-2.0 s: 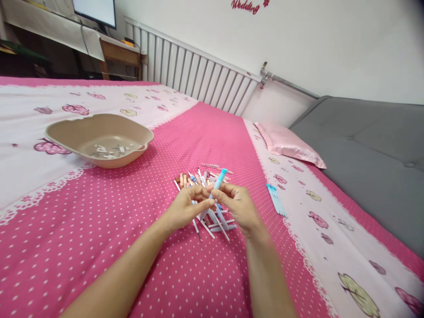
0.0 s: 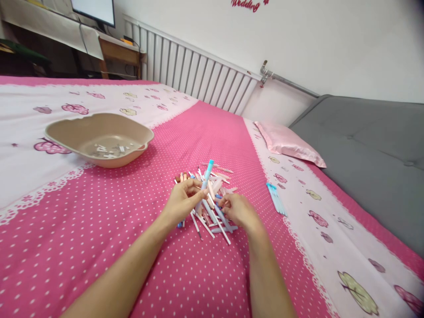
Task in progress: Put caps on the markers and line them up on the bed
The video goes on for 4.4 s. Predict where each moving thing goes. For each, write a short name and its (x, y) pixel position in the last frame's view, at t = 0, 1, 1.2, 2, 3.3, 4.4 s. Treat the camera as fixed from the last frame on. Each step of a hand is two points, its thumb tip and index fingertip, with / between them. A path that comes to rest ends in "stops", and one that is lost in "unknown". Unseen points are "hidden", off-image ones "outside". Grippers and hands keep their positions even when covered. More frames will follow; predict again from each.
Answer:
light blue marker: (207, 178) (210, 180) (212, 182) (218, 188) (200, 165) (239, 164)
small blue marker cap: hidden (225, 186) (230, 177) (232, 176) hidden hidden
left hand: (214, 193)/(205, 191) (212, 193)/(207, 194) (211, 195)/(209, 194) (209, 197)/(209, 199) (204, 182)/(200, 180) (205, 186)/(204, 186)
right hand: (226, 210)/(219, 208) (226, 190)/(224, 187) (231, 179)/(228, 173) (237, 177)/(229, 168) (194, 199)/(196, 198) (232, 181)/(232, 183)

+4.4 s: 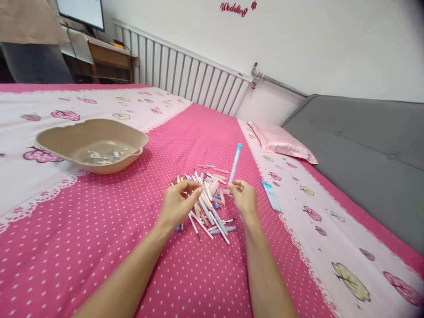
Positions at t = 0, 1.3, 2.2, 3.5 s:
light blue marker: (235, 165) (295, 185) (278, 193) (278, 195)
left hand: (202, 189)/(201, 188) (215, 198)/(211, 195) stops
right hand: (228, 182)/(228, 184) (292, 202)/(291, 199) (286, 207)/(283, 205) (285, 208)/(284, 206)

